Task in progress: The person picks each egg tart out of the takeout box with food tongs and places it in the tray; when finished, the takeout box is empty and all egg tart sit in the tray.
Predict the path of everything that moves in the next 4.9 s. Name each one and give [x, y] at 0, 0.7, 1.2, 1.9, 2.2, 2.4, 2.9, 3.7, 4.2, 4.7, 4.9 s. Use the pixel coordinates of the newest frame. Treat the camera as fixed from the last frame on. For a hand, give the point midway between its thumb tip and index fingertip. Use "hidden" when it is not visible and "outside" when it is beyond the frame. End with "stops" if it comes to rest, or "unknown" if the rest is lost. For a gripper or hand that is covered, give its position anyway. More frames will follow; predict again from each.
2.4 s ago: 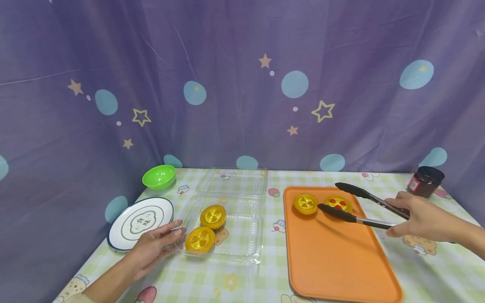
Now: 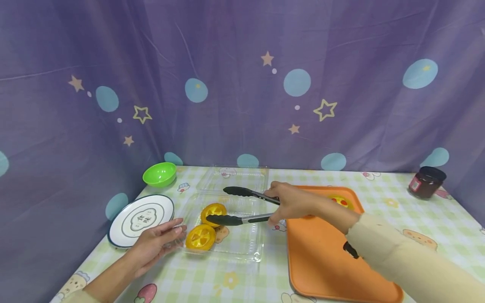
black-tipped metal food tongs: [254, 207] [251, 209] [250, 213] [240, 217] [238, 217] [237, 217] [240, 214] [253, 208] [271, 202] [285, 204] [293, 208]
yellow egg tart: [214, 215] [214, 215] [214, 215] [209, 215] [207, 217] [207, 217] [209, 210] [218, 200] [234, 190] [245, 192] [252, 194]
right hand: [259, 210] [256, 208] [253, 214] [247, 224] [244, 223] [243, 223] [247, 221] [258, 221] [274, 211] [286, 211] [295, 214]

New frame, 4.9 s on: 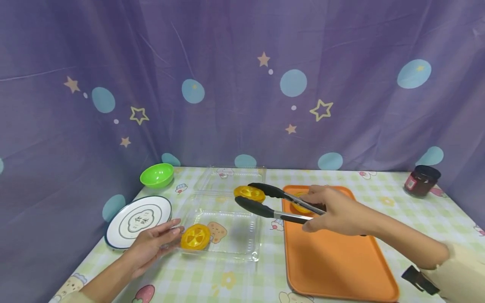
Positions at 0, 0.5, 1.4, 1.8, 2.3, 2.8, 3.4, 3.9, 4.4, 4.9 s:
black-tipped metal food tongs: [289, 208] [311, 214] [343, 243] [344, 248] [345, 244] [319, 225] [284, 216] [261, 215] [249, 216] [237, 224]
yellow egg tart: [249, 194] [270, 201] [301, 229] [303, 235] stops
right hand: [292, 214] [315, 219] [350, 249] [352, 254] [353, 248] [326, 227] [290, 221] [269, 215] [256, 215] [243, 223]

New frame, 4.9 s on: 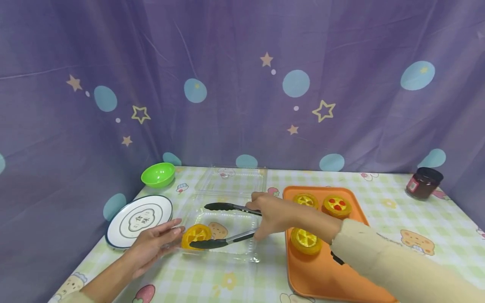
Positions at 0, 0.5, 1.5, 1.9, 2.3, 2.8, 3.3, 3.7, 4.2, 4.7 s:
black-tipped metal food tongs: [239, 224] [234, 230] [238, 223] [245, 217] [263, 214] [288, 214] [317, 212] [352, 217] [382, 233] [391, 246]
yellow egg tart: [196, 237] [196, 236] [198, 228] [204, 221] [220, 213] [243, 207] [267, 199] [298, 198] [328, 215] [339, 231]
right hand: [244, 223] [239, 230] [241, 223] [250, 217] [270, 215] [293, 220] [322, 215] [359, 221] [395, 237] [403, 247]

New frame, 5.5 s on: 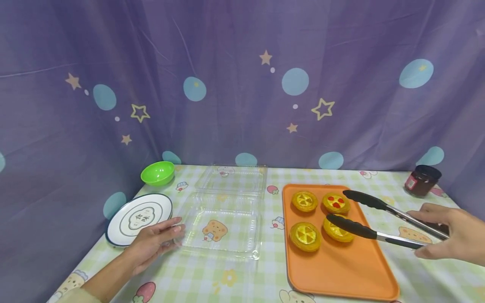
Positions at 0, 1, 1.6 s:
black-tipped metal food tongs: [394, 226] [386, 213] [398, 215]
right hand: [406, 233] [397, 219] [407, 216]

